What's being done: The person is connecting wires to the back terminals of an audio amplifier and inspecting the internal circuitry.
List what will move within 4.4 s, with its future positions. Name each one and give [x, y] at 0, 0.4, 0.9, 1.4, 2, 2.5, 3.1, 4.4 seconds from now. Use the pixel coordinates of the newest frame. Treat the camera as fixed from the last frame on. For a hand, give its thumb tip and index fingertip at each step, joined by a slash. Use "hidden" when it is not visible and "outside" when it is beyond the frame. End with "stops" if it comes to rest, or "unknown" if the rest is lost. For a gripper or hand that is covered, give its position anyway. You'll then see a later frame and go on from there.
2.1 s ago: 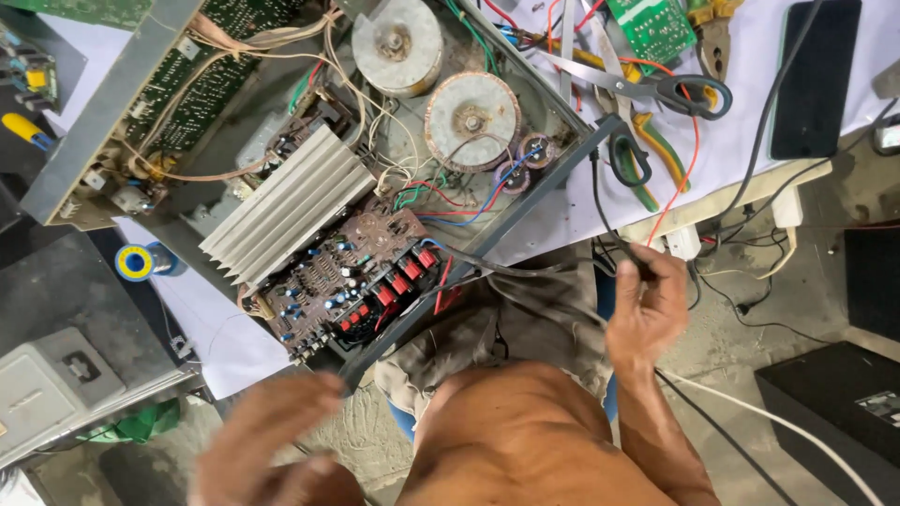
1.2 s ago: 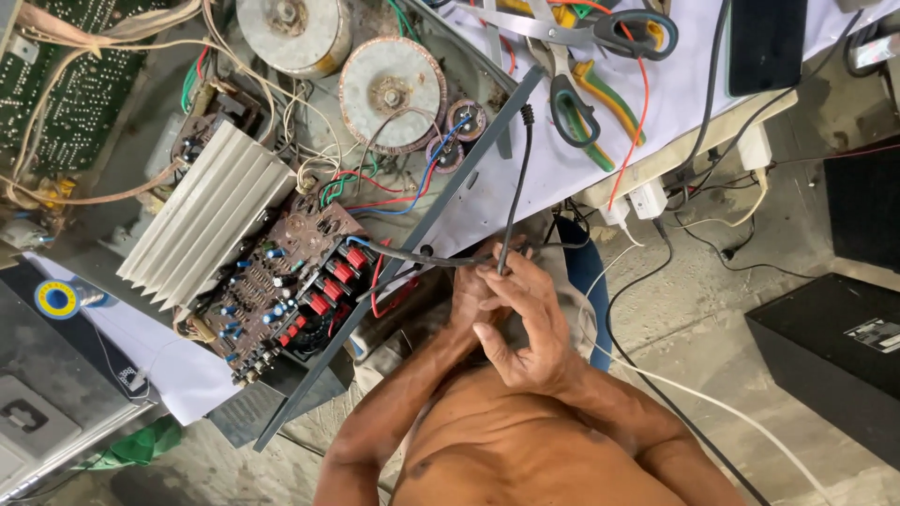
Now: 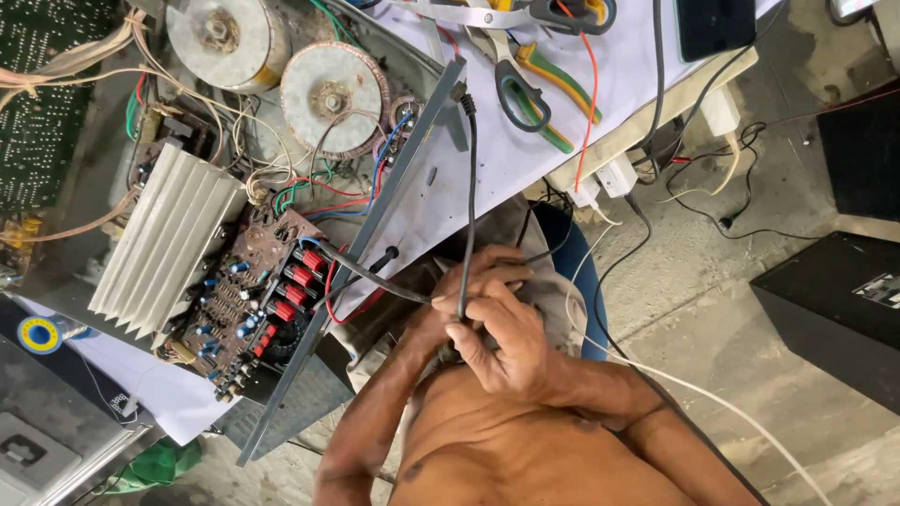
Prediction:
black power cord with plug: [463, 309] [475, 296] [476, 289] [467, 303] [475, 336] [487, 366] [463, 339] [539, 346]
left hand: [501, 288]/[512, 254] [478, 273]/[486, 235] [369, 285]/[442, 276] [356, 314]/[407, 279] [478, 347]/[431, 303] [439, 430]/[430, 424] [461, 365]/[452, 328] [375, 503]/[387, 492]
right hand: [451, 329]/[449, 313] [460, 336]/[467, 287] [493, 276]/[494, 247] [501, 268]/[507, 257] [473, 349]/[476, 330] [488, 326]/[489, 313] [464, 354]/[475, 342] [566, 261]/[547, 265]

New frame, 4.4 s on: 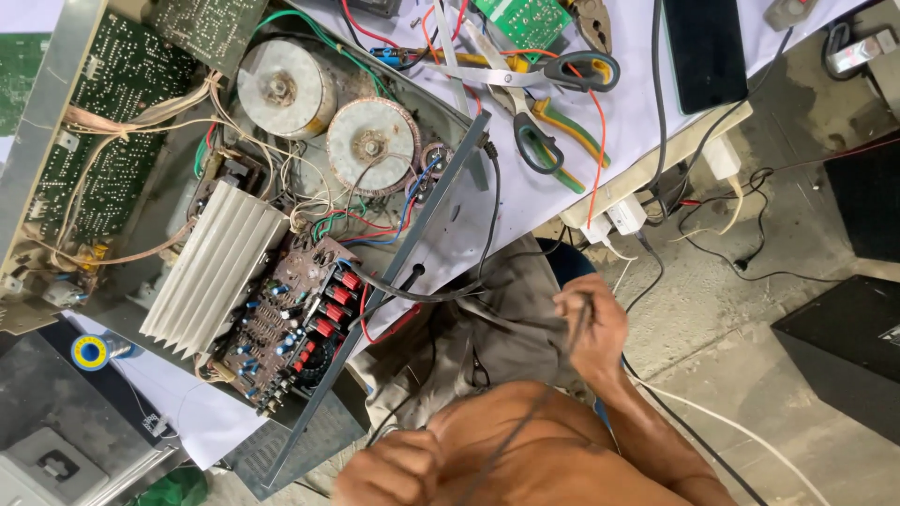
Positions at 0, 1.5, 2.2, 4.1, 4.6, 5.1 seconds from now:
black power cord with plug: [555, 372] [551, 340] [560, 367] [564, 361] [568, 362] [571, 357]
white plug adapter with cream cable: [721, 156] [721, 156] [721, 156] [721, 156] [718, 156] [869, 109]
left hand: outside [512, 353]/[513, 341] [529, 375]/[523, 368] [534, 367]/[529, 358] [537, 370]/[530, 361] [539, 363]/[534, 354]
right hand: [580, 295]/[562, 299] [516, 339]/[509, 297] [601, 245]/[613, 229] [545, 335]/[540, 285] [724, 170]/[735, 141] [871, 124]/[854, 121]

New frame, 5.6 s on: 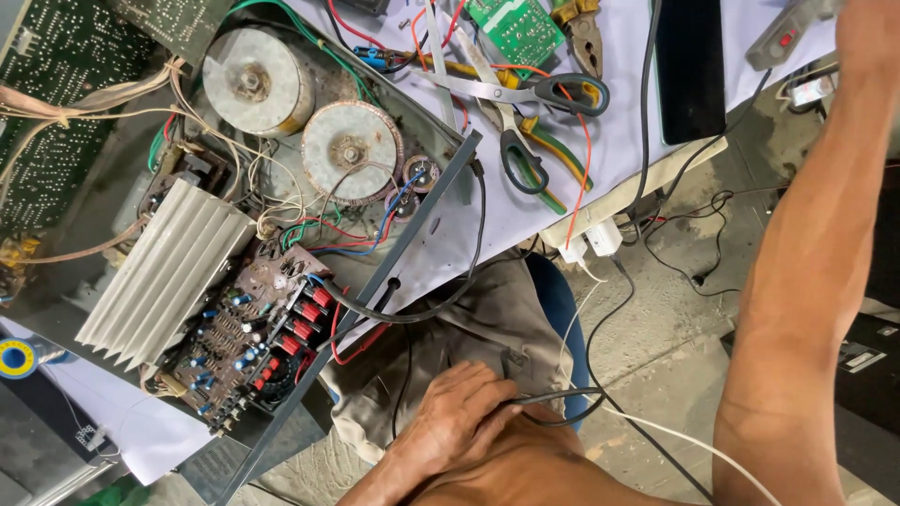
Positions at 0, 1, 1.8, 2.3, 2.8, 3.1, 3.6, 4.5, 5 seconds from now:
black power cord with plug: [548, 396] [649, 323] [666, 327] [587, 299] [586, 313] [578, 307] [581, 310] [598, 310] [601, 304]
left hand: [520, 402]/[511, 392] [592, 338]/[590, 339] [568, 382]/[588, 352] [495, 419]/[506, 399] [460, 458]/[480, 418] [453, 448]/[468, 413] [481, 454]/[492, 418] [475, 433]/[488, 393] [468, 453]/[483, 410]
right hand: outside [700, 299]/[704, 298] [817, 265]/[789, 246] [708, 181]/[703, 183] [712, 198]/[705, 220] [695, 183]/[693, 181] [690, 187]/[687, 185] [709, 186]/[700, 220] [704, 184]/[693, 206]

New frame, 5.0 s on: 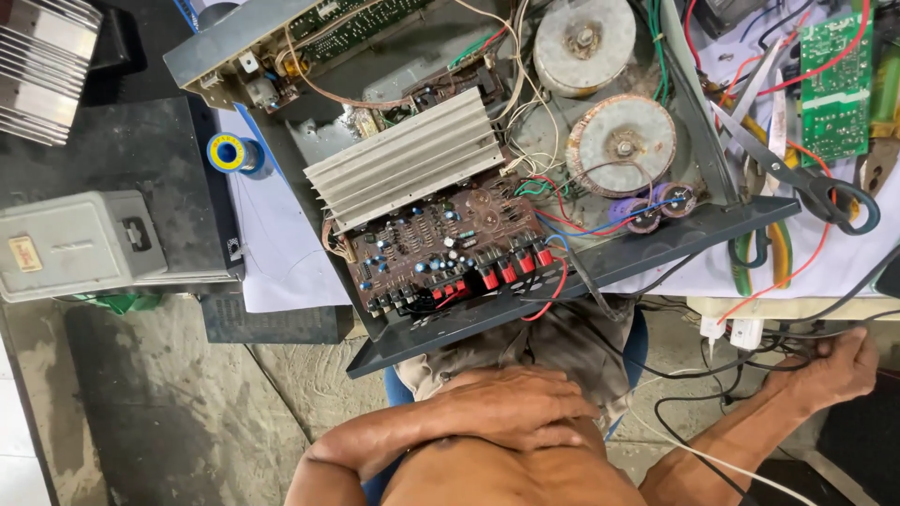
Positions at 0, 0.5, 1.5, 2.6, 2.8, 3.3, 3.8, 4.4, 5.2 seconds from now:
left hand: [580, 442]/[597, 413] [580, 433]/[598, 403] [593, 447]/[603, 418] [589, 452]/[598, 425] [585, 451]/[596, 421] [582, 450]/[593, 422] [578, 451]/[593, 419] [572, 452]/[588, 419] [376, 369]/[393, 302]

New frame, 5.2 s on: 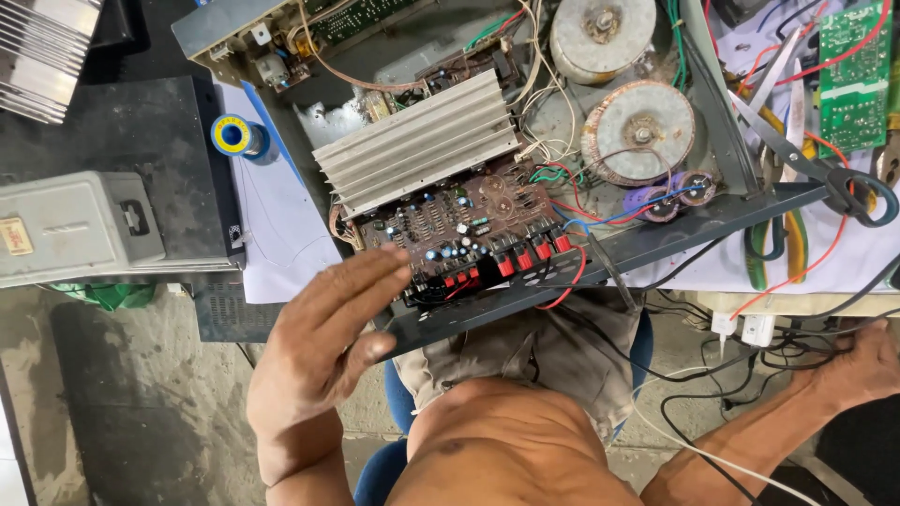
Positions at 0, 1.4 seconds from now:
left hand: [389, 348]/[407, 279] [404, 288]/[420, 224]

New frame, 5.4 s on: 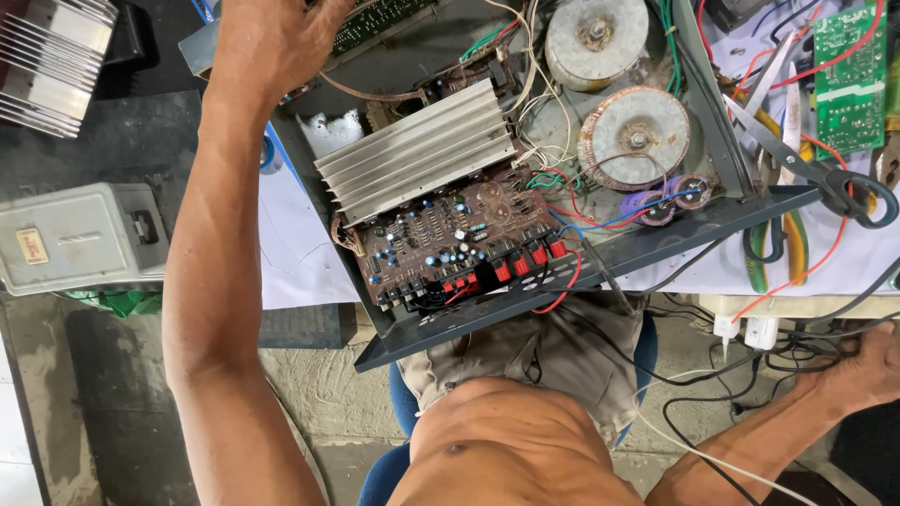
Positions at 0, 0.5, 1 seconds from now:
right hand: [868, 327]/[869, 361] [884, 321]/[857, 348] [882, 318]/[852, 342]

